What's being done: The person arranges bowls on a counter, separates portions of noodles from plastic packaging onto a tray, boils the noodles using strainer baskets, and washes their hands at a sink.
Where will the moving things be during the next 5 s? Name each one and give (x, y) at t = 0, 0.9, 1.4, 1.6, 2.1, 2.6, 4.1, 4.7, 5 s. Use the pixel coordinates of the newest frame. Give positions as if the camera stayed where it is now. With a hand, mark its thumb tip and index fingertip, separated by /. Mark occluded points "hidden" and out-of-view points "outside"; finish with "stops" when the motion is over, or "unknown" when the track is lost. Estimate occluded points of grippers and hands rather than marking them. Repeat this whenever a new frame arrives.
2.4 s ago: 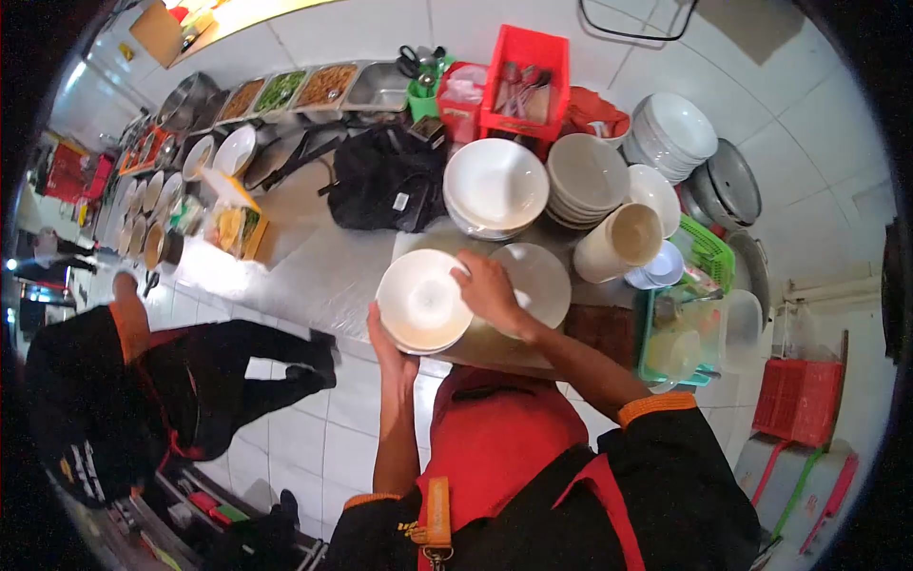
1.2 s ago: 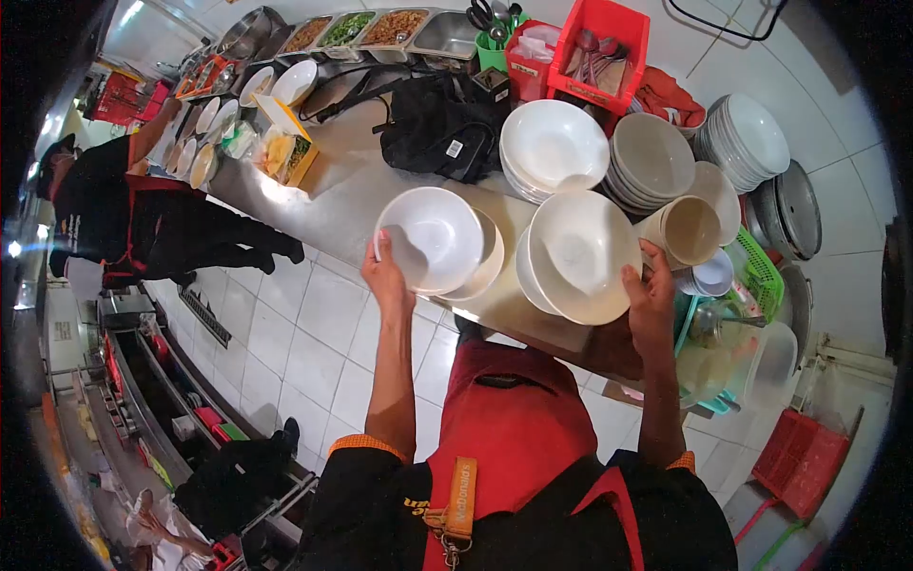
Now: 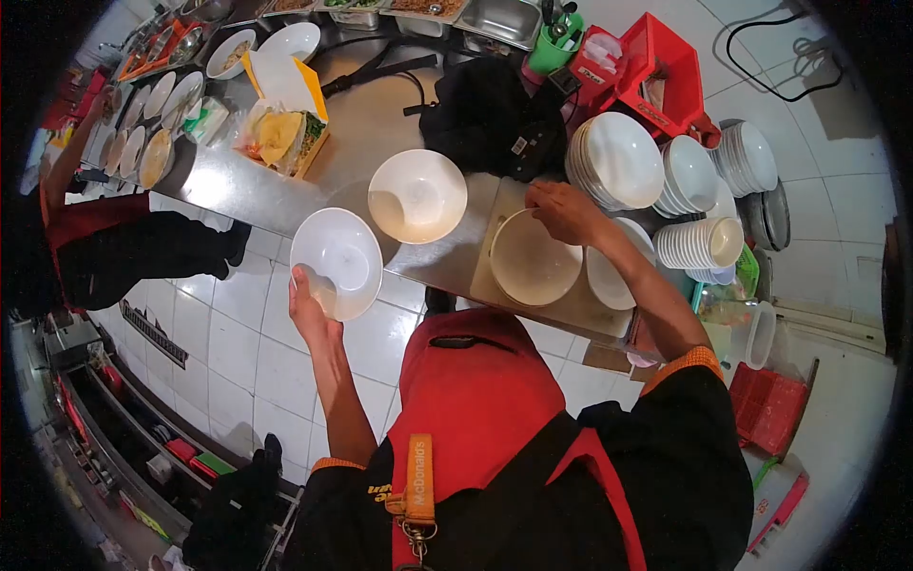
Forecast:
bluish-white bowl: (337, 263) (320, 298) (344, 278) (353, 273) (358, 301) (522, 261) (765, 194) (743, 211) (727, 203)
left hand: (297, 267)/(300, 263) (285, 316)/(290, 305) (307, 285)/(311, 277) (314, 276)/(316, 267) (314, 309)/(319, 300) (464, 237)/(474, 226) (737, 242)/(722, 216) (583, 208)/(579, 212) (523, 210)/(520, 209)
right hand: (538, 211)/(536, 205) (456, 166)/(452, 157) (536, 224)/(526, 211) (541, 222)/(531, 209) (444, 171)/(463, 151) (552, 249)/(551, 219) (782, 208)/(787, 192) (753, 224)/(753, 219) (723, 233)/(730, 220)

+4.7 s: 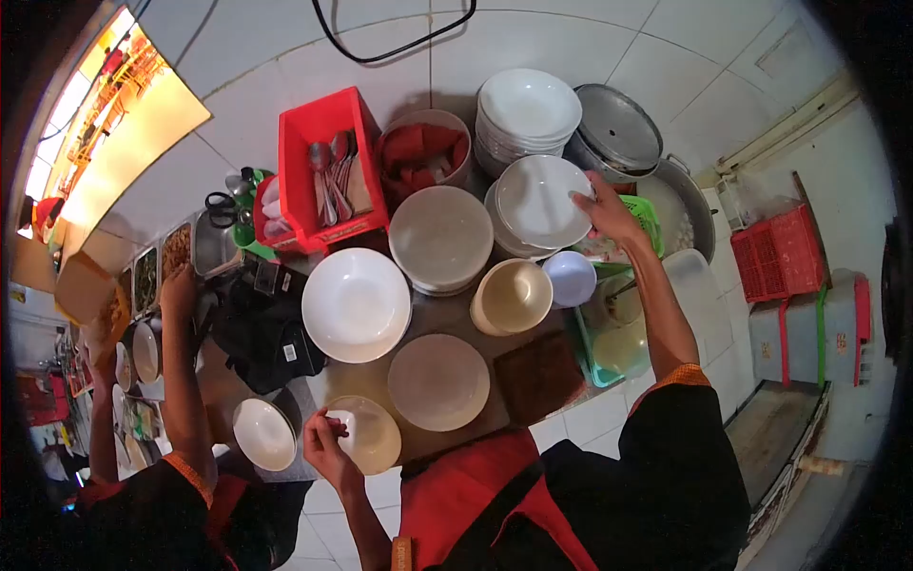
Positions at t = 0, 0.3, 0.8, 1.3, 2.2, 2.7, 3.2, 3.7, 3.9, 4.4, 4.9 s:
bluish-white bowl: (544, 201) (517, 212) (517, 212) (517, 212) hidden hidden hidden hidden hidden hidden hidden
cream-white bowl: (364, 435) (364, 435) (364, 435) (359, 434) outside outside outside (173, 549) (157, 536) (131, 503) (116, 484)
cream-white bowl: (264, 434) (264, 434) (265, 431) (273, 444) outside hidden hidden hidden hidden hidden hidden
white bowl with food residue: hidden hidden hidden hidden (103, 450) (103, 450) (103, 450) (103, 450) (103, 450) (90, 428) (92, 410)
left hand: (317, 419)/(327, 413) (289, 444)/(295, 436) (272, 447)/(281, 441) (281, 466)/(282, 453) outside outside outside (169, 556)/(170, 550) (150, 539)/(153, 535) (121, 502)/(127, 501) (109, 482)/(113, 481)
right hand: (575, 198)/(576, 184) (572, 210)/(572, 188) (433, 357)/(413, 350) (328, 416)/(319, 413) outside outside outside (127, 522)/(131, 521) (110, 472)/(113, 472) (94, 440)/(96, 438) (97, 422)/(99, 423)

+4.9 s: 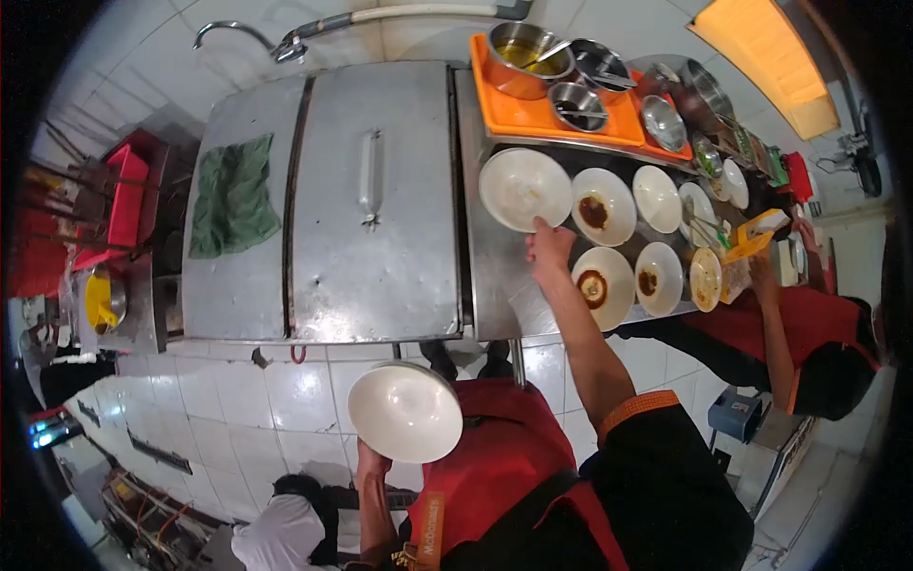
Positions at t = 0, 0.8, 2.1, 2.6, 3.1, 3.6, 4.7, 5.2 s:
cream-white bowl: (405, 413) (433, 378) (509, 198) stops
cream-white bowl: hidden hidden (511, 318) (519, 316) (525, 321) (524, 296) stops
cream-white bowl: hidden hidden hidden hidden (519, 374) (489, 389) (553, 377) (604, 365)
white bowl with food residue: (525, 190) (407, 216) stops
left hand: (375, 416)/(382, 407) (389, 393)/(395, 377) (496, 339)/(490, 324) (494, 330)/(489, 320) (502, 352)/(486, 345) (463, 393)/(455, 387) (525, 375)/(519, 365) (579, 375)/(566, 359)
right hand: (538, 220)/(535, 226) (438, 229)/(438, 220) (534, 206)/(544, 198) (546, 281)/(549, 264) (556, 287)/(548, 273) (555, 270)/(553, 254) (578, 359)/(575, 350) (687, 327)/(669, 328)

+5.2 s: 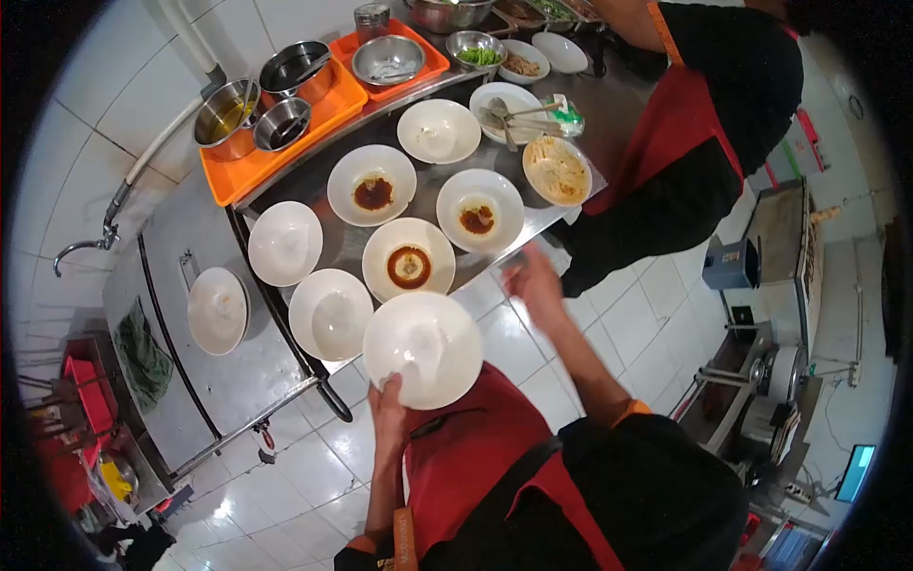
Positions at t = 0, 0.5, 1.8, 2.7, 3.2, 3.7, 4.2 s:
cream-white bowl: (422, 350) (506, 318) (553, 176) (512, 226) (512, 226) hidden hidden
white bowl with food residue: (217, 310) (217, 310) (217, 310) (217, 310) (218, 312) (188, 484) (157, 510)
sauce-stained bowl: (556, 170) (570, 174) (611, 146) (560, 208) (560, 208) hidden hidden
left hand: (396, 373)/(392, 359) (486, 337)/(478, 322) (555, 213)/(545, 211) (210, 392)/(214, 392) (220, 334)/(228, 330) (200, 497)/(205, 489) (167, 518)/(169, 512)
right hand: (535, 243)/(518, 256) (562, 188)/(558, 190) (609, 179)/(600, 185) (371, 415)/(357, 403) (332, 410)/(323, 407) (203, 488)/(205, 487) (171, 516)/(173, 512)

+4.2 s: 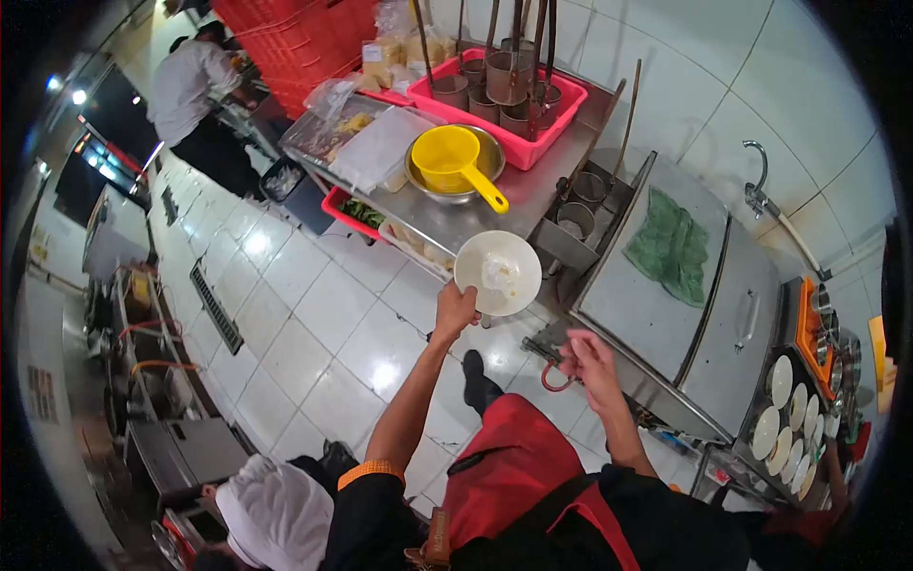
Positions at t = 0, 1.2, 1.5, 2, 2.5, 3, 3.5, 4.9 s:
white bowl with food residue: (496, 273) (477, 214) stops
clear plastic bag of noodles: (335, 97) (335, 97) (335, 97) (347, 66) (350, 43) (340, 100) (336, 124) (364, 64)
left hand: (472, 287)/(476, 287) (319, 90)/(313, 80) (299, 92)/(295, 83) (324, 37)/(326, 37) (319, 55)/(322, 48) (321, 111)/(328, 112) (322, 129)/(333, 127) (332, 93)/(336, 87)
right hand: (578, 340)/(570, 336) (357, 77)/(360, 72) (390, 73)/(397, 57) (345, 79)/(350, 67) (333, 32)/(344, 33) (308, 86)/(331, 78) (318, 91)/(330, 84) (337, 133)/(342, 113)

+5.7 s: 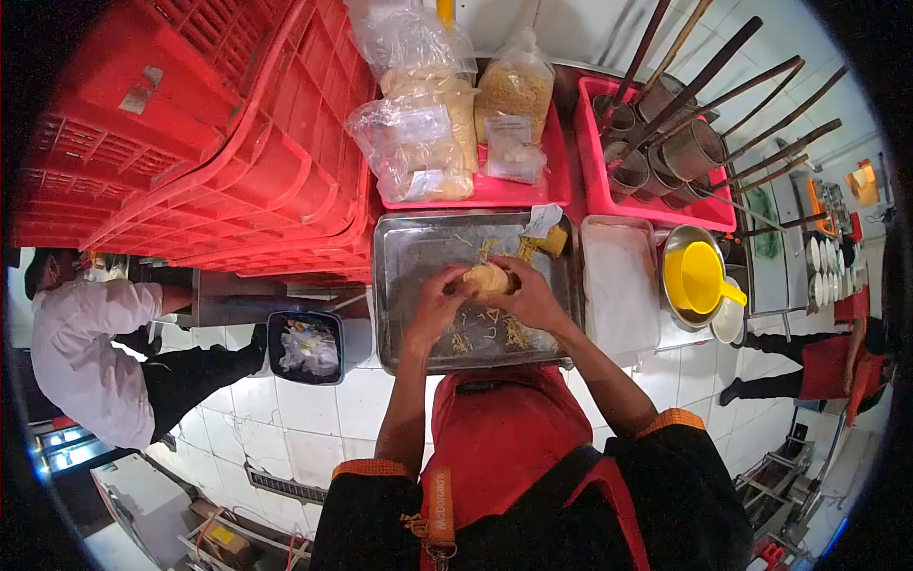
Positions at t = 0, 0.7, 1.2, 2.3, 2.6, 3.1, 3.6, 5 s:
portion of yellow noodles: (486, 280) (490, 279) (484, 280) (426, 279) (463, 278) (432, 271) (467, 283) (473, 304)
left hand: (473, 283)/(476, 277) (477, 289)/(473, 282) (481, 283)/(477, 274) (419, 276)/(420, 257) (457, 283)/(460, 265) (398, 272)/(401, 241) (465, 289)/(458, 261) (460, 302)/(461, 288)
right hand: (484, 299)/(487, 264) (501, 273)/(503, 268) (500, 292)/(504, 282) (540, 280)/(528, 280) (540, 320)/(548, 317) (531, 288)/(521, 284) (529, 268)/(520, 258) (488, 307)/(488, 275)

